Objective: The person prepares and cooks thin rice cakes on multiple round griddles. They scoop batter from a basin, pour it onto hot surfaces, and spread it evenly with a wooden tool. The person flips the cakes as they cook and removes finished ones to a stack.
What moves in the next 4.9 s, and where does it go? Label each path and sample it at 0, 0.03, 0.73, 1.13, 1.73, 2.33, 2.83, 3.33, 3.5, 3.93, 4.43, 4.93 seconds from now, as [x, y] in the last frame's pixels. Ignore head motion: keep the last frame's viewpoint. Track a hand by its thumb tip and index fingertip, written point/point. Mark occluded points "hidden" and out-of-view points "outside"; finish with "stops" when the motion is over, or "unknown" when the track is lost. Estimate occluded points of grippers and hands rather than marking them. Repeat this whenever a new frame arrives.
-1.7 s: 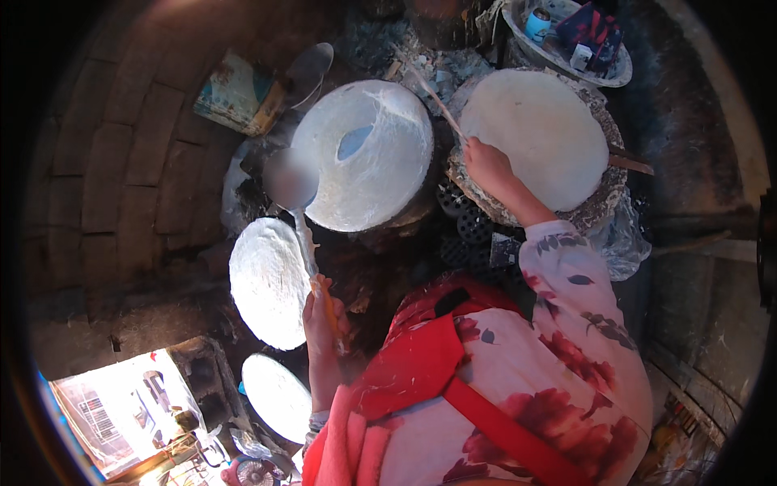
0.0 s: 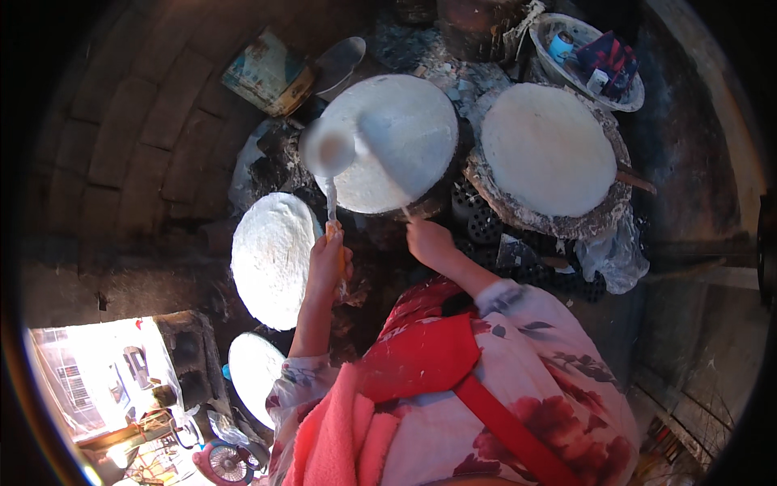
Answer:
metal ladle with orange handle: [331, 203] [333, 202] [289, 221] [269, 210] [328, 114] [366, 108] [316, 116] [275, 224] [275, 310] [327, 413] [355, 429] [355, 425]
long flat wooden spreader: [388, 176] [381, 177] [337, 203] [385, 166] [426, 144] [423, 122] [386, 91] [385, 140] [385, 157] [385, 198] [298, 178] [297, 168]
left hand: [338, 231]/[344, 233] [334, 232]/[341, 234] [292, 250]/[309, 245] [266, 240]/[283, 230] [321, 132]/[337, 136] [380, 130]/[378, 135] [319, 146]/[332, 135] [282, 262]/[294, 249] [286, 348]/[293, 332] [345, 435]/[348, 421] [380, 450]/[381, 438] [382, 447]/[381, 434]
right hand: [410, 229]/[415, 231] [404, 227]/[409, 229] [367, 234]/[377, 233] [434, 209]/[439, 207] [454, 200]/[462, 202] [437, 153]/[439, 165] [421, 152]/[428, 158] [431, 162]/[436, 162] [441, 142]/[446, 142] [435, 210]/[444, 202] [315, 209]/[323, 210] [300, 199]/[311, 199]

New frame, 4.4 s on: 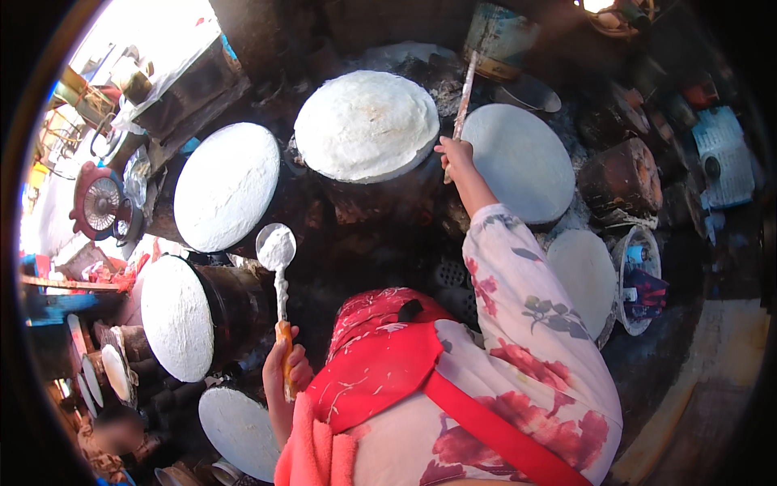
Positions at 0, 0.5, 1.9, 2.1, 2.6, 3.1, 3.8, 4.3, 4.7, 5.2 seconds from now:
metal ladle with orange handle: [282, 299] [283, 296] [281, 297] [280, 298] [302, 282] [292, 274] [289, 287] [269, 338] [300, 479] outside
long flat wooden spreader: [463, 112] [462, 106] [459, 160] [464, 151] [696, 222] [548, 248] [463, 223] [341, 273] [350, 338] [372, 383]
thin round rice cake: [367, 126] [363, 128] [380, 145] [387, 150] [622, 274] [598, 311] [578, 281] stops
left hand: [280, 340]/[293, 330] [285, 340]/[296, 327] [275, 339]/[290, 328] [273, 338]/[287, 329] [288, 311]/[304, 307] [268, 303]/[286, 302] [275, 322]/[291, 314] [296, 378]/[302, 364] outside/[330, 473] outside
right hand: [442, 139]/[444, 146] [435, 120]/[440, 130] [425, 177]/[427, 191] [425, 181]/[426, 189] [676, 236]/[680, 236] [574, 324]/[579, 322] [508, 283]/[514, 282] [393, 288]/[405, 288] [390, 311]/[399, 298] [406, 362]/[409, 352]

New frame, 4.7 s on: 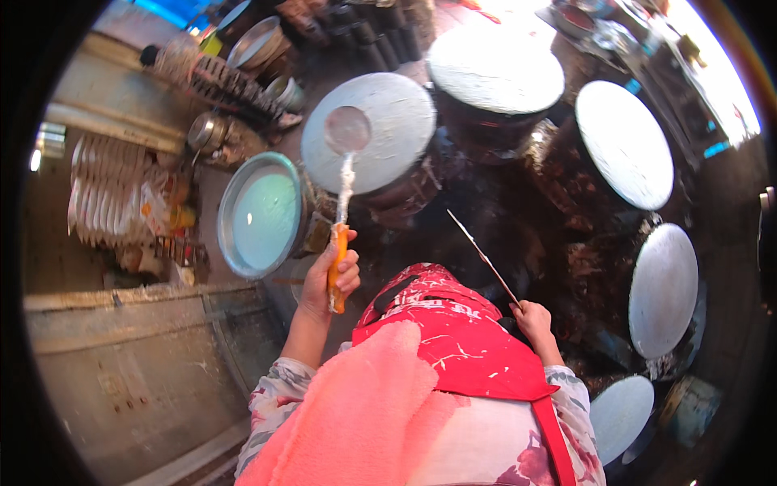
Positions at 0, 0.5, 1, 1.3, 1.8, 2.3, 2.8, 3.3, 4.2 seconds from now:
metal ladle with orange handle: [345, 194] [276, 214] [273, 242] [191, 234] [195, 246] [218, 185] [526, 192] [673, 348] [685, 276]
long flat wooden spreader: [484, 259] [431, 275] [403, 263] [372, 243] [356, 244] [404, 213] [578, 321] [634, 369] [662, 331]
left hand: [333, 242]/[354, 234] [277, 238]/[270, 237] [268, 260]/[275, 257] [191, 264]/[198, 256] [209, 260]/[216, 261] [214, 204]/[229, 202] [482, 194]/[506, 208] [653, 351]/[655, 343] [661, 266]/[679, 263]
right hand: [513, 305]/[521, 314] [461, 318]/[470, 321] [431, 303]/[444, 309] [408, 278]/[421, 280] [396, 279]/[407, 280] [419, 274]/[418, 283] [533, 337]/[536, 329] [609, 365]/[601, 363] [632, 331]/[629, 330]

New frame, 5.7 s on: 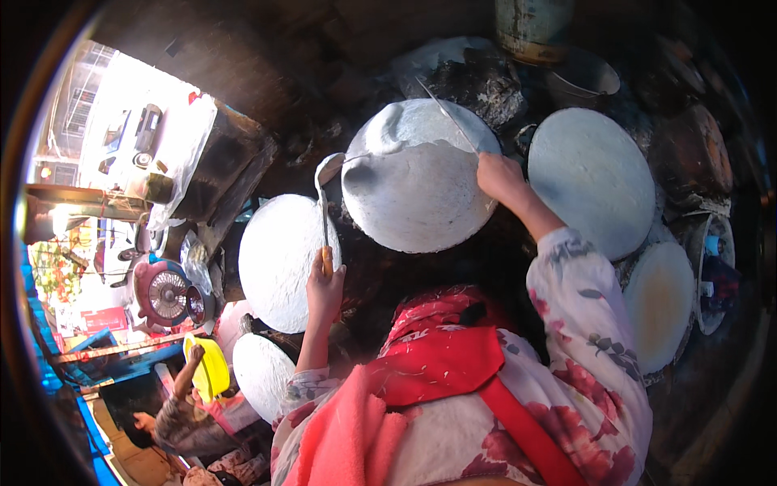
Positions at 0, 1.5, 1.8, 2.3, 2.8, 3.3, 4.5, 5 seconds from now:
metal ladle with orange handle: [325, 225] [331, 271] [336, 275] [357, 287] [403, 284] [326, 306] [356, 309] [366, 293]
long flat wooden spreader: [453, 120] [416, 197] [393, 186] [436, 210] [482, 227] [403, 247] [490, 224] [467, 227]
left hand: [342, 266]/[323, 249] [355, 309]/[344, 297] [361, 313]/[354, 303] [386, 327]/[368, 312] [410, 353]/[387, 324] [350, 351]/[346, 334] [365, 342]/[376, 335] [375, 330]/[385, 324]
right hand: [478, 175]/[478, 172] [489, 197]/[488, 195] [464, 182]/[464, 179] [509, 204]/[507, 202] [532, 264]/[539, 261] [430, 290]/[435, 293] [504, 277]/[507, 282] [505, 254]/[509, 257]

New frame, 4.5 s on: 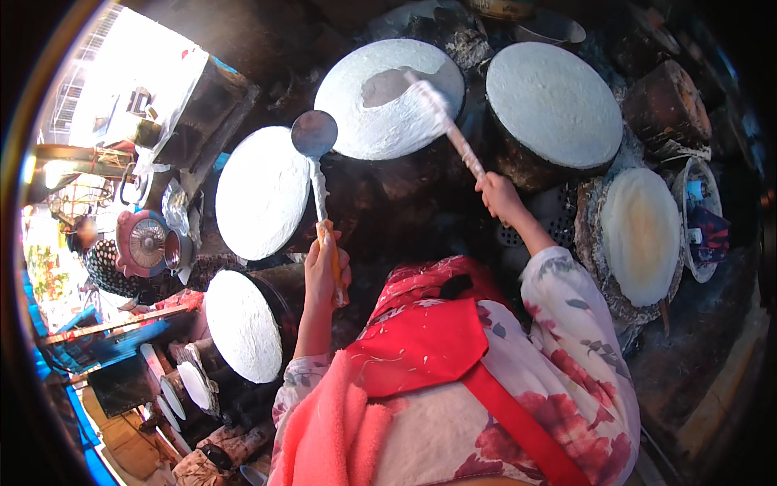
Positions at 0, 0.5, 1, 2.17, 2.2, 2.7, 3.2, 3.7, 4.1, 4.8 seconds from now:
metal ladle with orange handle: [319, 200] [330, 185] [328, 207] [335, 186] [337, 183] [337, 190] [334, 192] [333, 170] [336, 160] [302, 173]
long flat wooden spreader: [455, 136] [434, 141] [437, 54] [439, 98] [432, 100] [445, 85] [395, 109] [414, 137] [405, 110] [397, 77]
left hand: [326, 233]/[340, 234] [337, 220]/[349, 222] [339, 247]/[348, 244] [333, 223]/[350, 223] [333, 222]/[351, 222] [343, 229]/[354, 227] [346, 228]/[353, 224] [346, 200]/[349, 202] [348, 183]/[348, 187] [299, 214]/[318, 192]
right hand: [474, 187]/[478, 196] [473, 167]/[478, 172] [461, 88]/[460, 92] [466, 146]/[470, 148] [466, 145]/[469, 147] [466, 133]/[470, 136] [453, 133]/[455, 133] [442, 189]/[448, 190] [430, 159]/[437, 162] [426, 131]/[435, 134]

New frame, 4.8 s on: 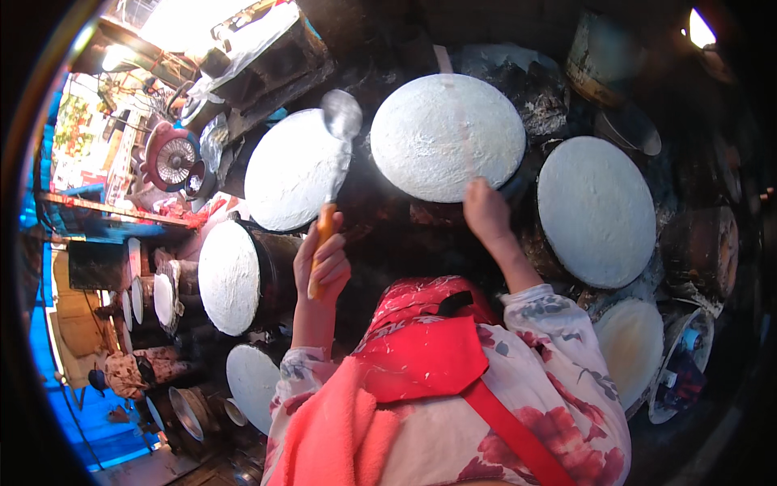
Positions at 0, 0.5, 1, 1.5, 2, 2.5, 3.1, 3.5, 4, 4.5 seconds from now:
metal ladle with orange handle: [333, 188] [284, 267] [278, 371] [277, 451] [291, 480] [288, 476] [292, 481] outside outside outside
long flat wooden spreader: [461, 124] [483, 139] [429, 202] [449, 230] [260, 370] [263, 388] [258, 368] [250, 344] [278, 395] [281, 394]
left hand: [315, 223]/[339, 213] [279, 309]/[295, 295] [287, 392]/[296, 385] [292, 463]/[297, 455] outside/[308, 480] [306, 485]/[302, 475] outside/[304, 479] outside outside outside
right hand: [465, 189]/[472, 194] [489, 194]/[492, 198] [468, 233]/[478, 234] [465, 261]/[472, 262] [295, 367]/[299, 357] [292, 368]/[288, 364] [273, 357]/[289, 359] [272, 343]/[281, 336] [303, 376]/[304, 368] [286, 378]/[289, 372]

